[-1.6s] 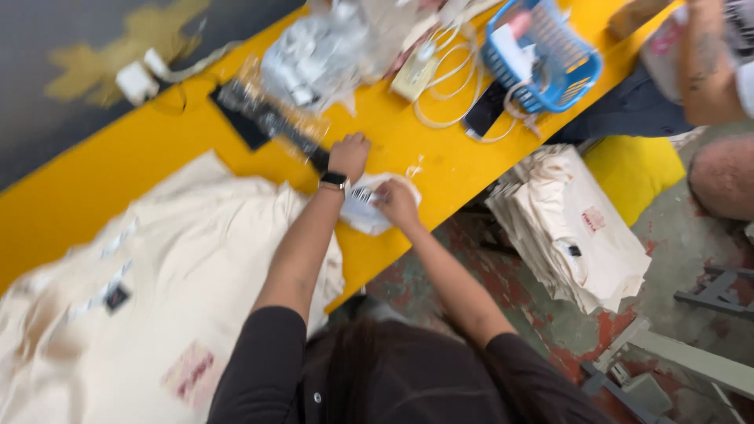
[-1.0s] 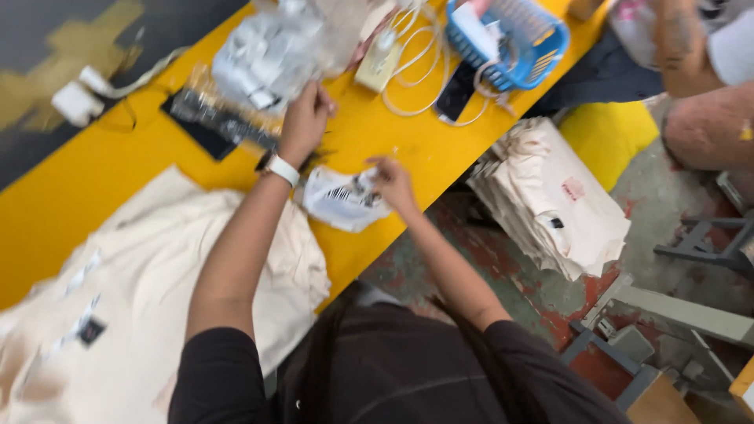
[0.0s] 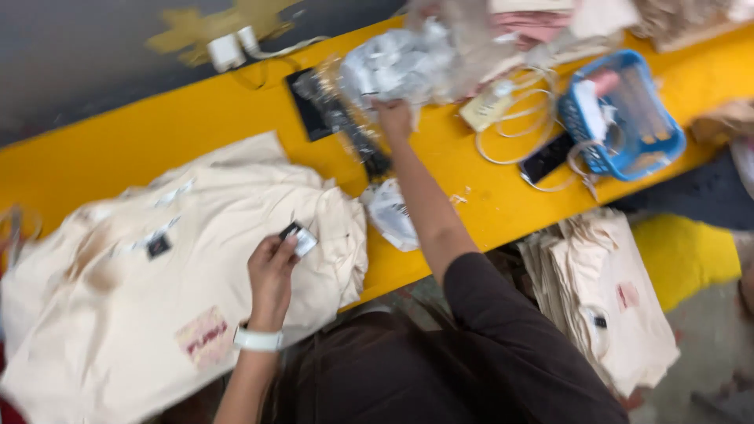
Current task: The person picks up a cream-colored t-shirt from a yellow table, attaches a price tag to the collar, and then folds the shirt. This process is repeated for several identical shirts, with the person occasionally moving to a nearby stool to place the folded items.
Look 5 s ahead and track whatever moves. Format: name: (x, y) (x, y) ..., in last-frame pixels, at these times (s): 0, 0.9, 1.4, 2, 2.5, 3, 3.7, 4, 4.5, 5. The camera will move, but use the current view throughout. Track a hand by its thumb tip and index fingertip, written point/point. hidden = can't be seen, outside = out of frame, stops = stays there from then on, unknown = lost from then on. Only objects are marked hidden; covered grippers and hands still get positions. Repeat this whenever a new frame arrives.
small barcode price tag: (298, 239) (387, 211) (408, 245) (357, 370) (336, 407) outside (453, 423) outside outside outside
long black-and-white hang tag: hidden (417, 194) (430, 258) (357, 374) (339, 408) outside outside outside outside outside
left hand: (293, 236)/(288, 240) (373, 207)/(365, 210) (397, 240)/(391, 234) (352, 357)/(349, 357) (330, 392)/(324, 392) (382, 417)/outside (427, 420)/(422, 406) (421, 420)/(416, 410) outside outside
right hand: (372, 100)/(383, 104) (430, 212)/(434, 207) (436, 276)/(441, 275) (356, 345)/(346, 330) (368, 355)/(365, 356) (402, 390)/(407, 390) (466, 408)/(475, 409) (443, 422)/(451, 423) outside outside

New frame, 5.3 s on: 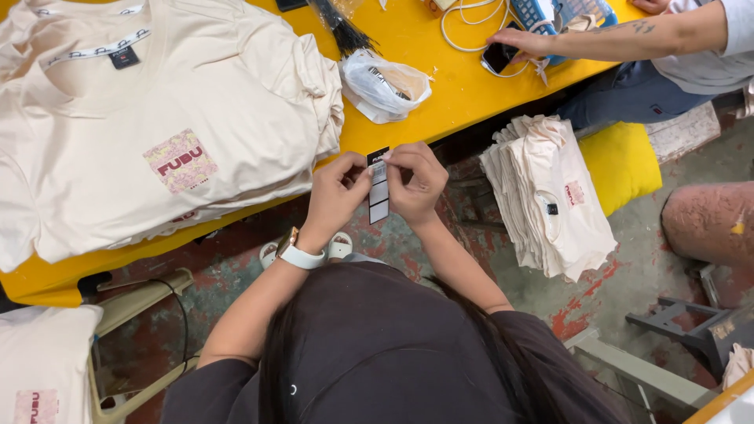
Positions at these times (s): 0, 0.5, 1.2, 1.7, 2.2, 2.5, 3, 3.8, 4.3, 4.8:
small barcode price tag: (378, 166) (389, 163) (222, 106) (121, 72) (135, 83) (135, 83) (135, 83) (168, 96) (168, 78) (157, 80)
long black-and-white hang tag: (378, 190) (389, 191) (229, 136) (132, 102) (143, 115) (143, 115) (143, 115) (151, 99) (156, 89) (156, 108)
left hand: (370, 169)/(369, 171) (382, 166)/(381, 170) (262, 174)/(264, 169) (121, 80)/(115, 70) (125, 61)/(125, 59) (124, 57)/(122, 53) (124, 60)/(118, 55) (193, 119)/(200, 116) (199, 90)/(202, 82) (118, 59)/(112, 50)
right hand: (390, 151)/(381, 155) (395, 149)/(395, 152) (274, 152)/(271, 150) (152, 46)/(142, 36) (156, 54)/(139, 32) (139, 50)/(122, 25) (151, 60)/(127, 16) (99, 61)/(98, 55) (87, 43)/(81, 38) (109, 29)/(101, 22)

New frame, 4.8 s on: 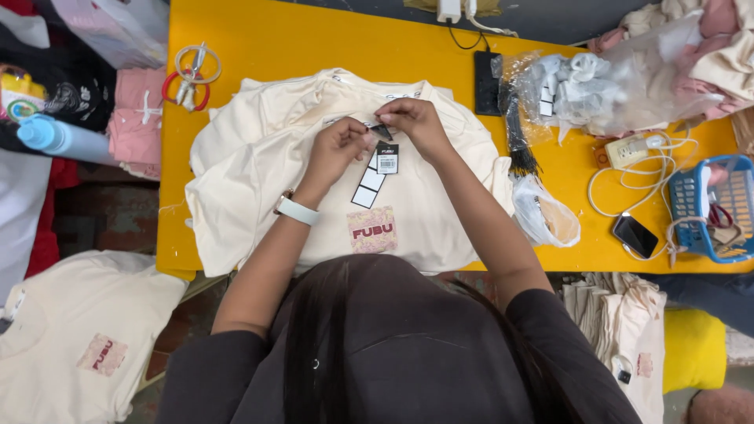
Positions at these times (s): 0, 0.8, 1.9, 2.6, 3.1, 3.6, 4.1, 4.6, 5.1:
cream FUBU t-shirt: (351, 188) (351, 188) (351, 188) (352, 191) (328, 308) outside outside (94, 381) outside
long black-and-white hang tag: (372, 180) (372, 180) (372, 180) (372, 180) (236, 252) (78, 336) outside hidden hidden
left hand: (372, 140)/(371, 132) (365, 138)/(364, 138) (363, 155)/(367, 161) (256, 280)/(243, 277) outside outside outside outside outside
right hand: (380, 118)/(377, 110) (372, 130)/(365, 129) (368, 157)/(367, 151) (474, 246)/(483, 253) (501, 265)/(523, 244) (184, 305)/(163, 281) outside (43, 254)/(24, 248) (79, 271)/(62, 272)

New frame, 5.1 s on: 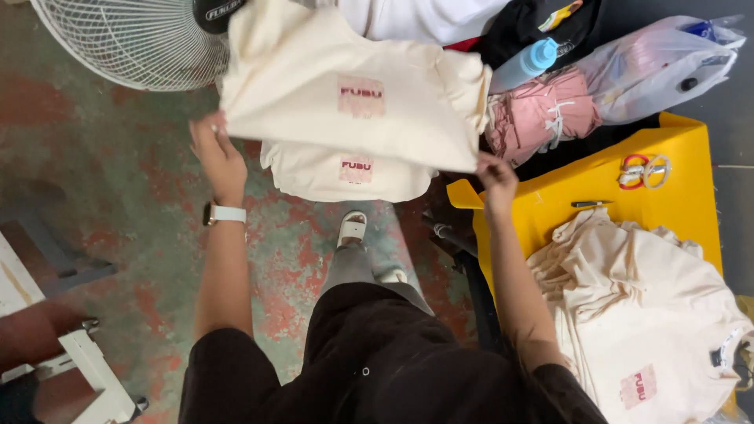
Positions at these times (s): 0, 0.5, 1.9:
cream FUBU t-shirt: (353, 94) (344, 148) (344, 148)
left hand: (218, 128)/(222, 120) (254, 160)/(239, 147) (62, 40)/(39, 10)
right hand: (480, 165)/(481, 156) (425, 271)/(429, 263) (384, 260)/(388, 257)

